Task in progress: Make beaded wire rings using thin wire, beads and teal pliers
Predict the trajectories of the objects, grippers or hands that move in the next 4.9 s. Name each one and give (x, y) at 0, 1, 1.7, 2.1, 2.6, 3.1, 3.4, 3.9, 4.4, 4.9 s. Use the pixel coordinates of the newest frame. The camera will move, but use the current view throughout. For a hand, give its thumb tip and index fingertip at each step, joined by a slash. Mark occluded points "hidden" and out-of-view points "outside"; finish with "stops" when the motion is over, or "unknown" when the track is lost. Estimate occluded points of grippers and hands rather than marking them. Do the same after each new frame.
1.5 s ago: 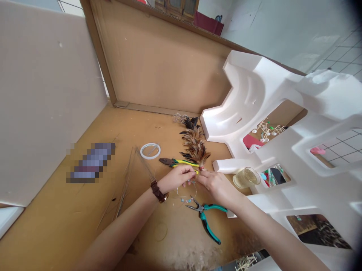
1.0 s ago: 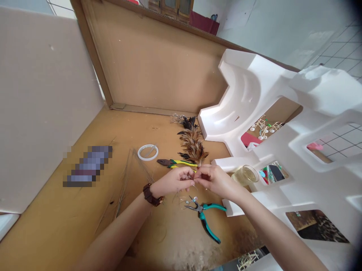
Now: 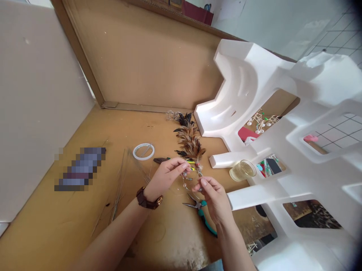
teal-handled needle-nose pliers: (203, 212) (203, 212) (203, 212) (203, 212) (203, 212) (203, 212) (203, 212) (203, 211) (205, 207) (219, 200)
beaded wire ring with outer loops: (192, 184) (194, 192) (194, 192) (193, 195) (192, 195) (192, 194) (193, 195) (177, 198) (175, 196) (180, 193)
left hand: (188, 164)/(190, 167) (194, 174)/(191, 183) (194, 175)/(195, 181) (195, 182)/(195, 186) (197, 175)/(196, 183) (197, 174)/(202, 179) (195, 173)/(199, 178) (183, 173)/(182, 181) (183, 172)/(184, 180) (188, 169)/(191, 178)
right hand: (203, 180)/(198, 181) (203, 185)/(202, 185) (202, 186)/(200, 180) (202, 188)/(198, 183) (202, 188)/(195, 185) (202, 187)/(195, 186) (209, 184)/(201, 180) (202, 227)/(205, 199) (213, 223)/(205, 206) (231, 218)/(219, 198)

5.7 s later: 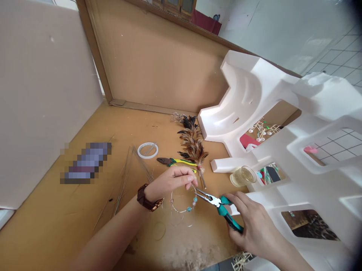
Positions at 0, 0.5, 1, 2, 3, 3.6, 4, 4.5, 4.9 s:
teal-handled needle-nose pliers: (223, 207) (223, 212) stops
beaded wire ring with outer loops: (184, 198) (185, 198) (188, 198) (187, 196) (188, 197) (189, 196) (189, 196) (191, 196) (177, 190)
left hand: (197, 177)/(198, 188) (196, 177)/(198, 188) (196, 174)/(198, 183) (195, 173)/(197, 180) (195, 173)/(198, 180) (196, 172)/(198, 180) (195, 173)/(198, 180) (195, 173)/(199, 179) (187, 167)/(182, 173)
right hand: (236, 224)/(223, 198) (236, 231)/(220, 214) unknown

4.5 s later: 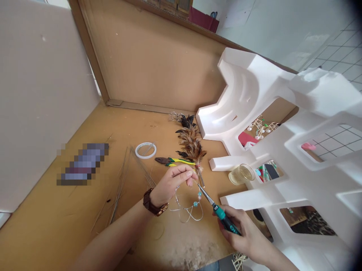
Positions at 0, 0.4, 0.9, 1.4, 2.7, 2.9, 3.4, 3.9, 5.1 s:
teal-handled needle-nose pliers: (220, 213) (221, 213) (216, 211) (226, 201) (222, 183) (216, 180) (216, 183) (213, 184) (225, 183)
beaded wire ring with outer loops: (188, 195) (174, 189) (174, 193) (193, 192) (196, 202) (193, 200) (194, 194) (193, 199) (196, 190)
left hand: (192, 172)/(196, 178) (183, 166)/(179, 172) (184, 169)/(181, 176) (191, 168)/(199, 175) (196, 194)/(208, 190) (197, 193)/(206, 190) (197, 187)/(202, 184) (197, 190)/(201, 182) (198, 172)/(200, 180)
right hand: (226, 233)/(216, 222) (228, 232)/(216, 211) (225, 231)/(213, 216) (237, 218)/(223, 201) (212, 189)/(213, 185) (204, 189)/(208, 185) (205, 189)/(207, 186) (204, 188)/(205, 185) (215, 185)/(216, 179)

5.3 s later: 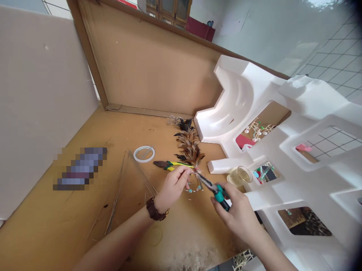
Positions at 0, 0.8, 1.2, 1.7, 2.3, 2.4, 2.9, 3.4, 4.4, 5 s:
teal-handled needle-nose pliers: (218, 193) (212, 191) (211, 192) (215, 194) (215, 193) (215, 194) (218, 197) (218, 196) (215, 196) (187, 204)
left hand: (191, 170)/(194, 175) (191, 174)/(195, 174) (190, 172)/(194, 174) (194, 177)/(196, 180) (194, 177)/(196, 179) (194, 177)/(195, 181) (195, 179)/(197, 183) (194, 180)/(197, 183) (188, 171)/(190, 172) (189, 169)/(191, 172)
right hand: (215, 198)/(214, 188) (213, 197)/(214, 187) (212, 197)/(214, 186) (217, 199)/(218, 187) (217, 197)/(218, 186) (217, 198)/(219, 186) (221, 202)/(219, 192) (220, 201)/(221, 187) (217, 203)/(216, 190) (187, 208)/(186, 196)

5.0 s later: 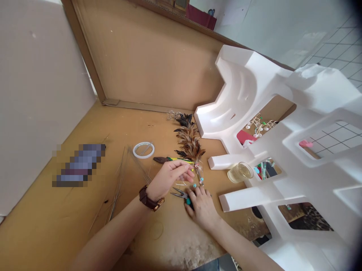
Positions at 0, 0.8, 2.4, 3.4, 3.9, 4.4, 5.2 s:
beaded wire ring with outer loops: (191, 175) (189, 172) (192, 170) (186, 175) (188, 174) (191, 182) (167, 188)
left hand: (190, 165)/(192, 169) (189, 163)/(191, 164) (185, 162)/(187, 165) (189, 259)/(220, 222) unknown
right hand: (188, 204)/(187, 192) (199, 167)/(195, 168) (194, 171)/(192, 169) (196, 173)/(194, 174) (197, 173)/(195, 175) (202, 181)/(198, 183) (190, 174)/(188, 172)

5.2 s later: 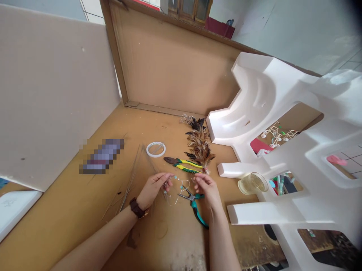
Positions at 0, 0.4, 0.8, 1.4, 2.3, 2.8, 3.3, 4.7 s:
beaded wire ring with outer loops: (174, 188) (173, 219) (183, 236) (182, 240) (179, 222) stops
plain beaded wire ring: (191, 186) (195, 179) (195, 177) (195, 177) hidden hidden hidden hidden
short thin wire piece: hidden hidden (154, 206) (155, 207) (165, 166) (168, 184) (171, 173) (191, 184)
left hand: (170, 175)/(174, 176) (177, 199)/(177, 207) (180, 219)/(186, 224) (181, 223)/(187, 229) (177, 211)/(184, 204) (167, 188)/(165, 191) (173, 199)/(168, 205) (192, 183)/(190, 188)
right hand: (198, 178)/(196, 176) (193, 181)/(191, 182) (169, 188)/(166, 189) (155, 200)/(155, 202) (164, 166)/(164, 166) (169, 175)/(169, 175) (169, 165)/(168, 166) (193, 186)/(192, 189)

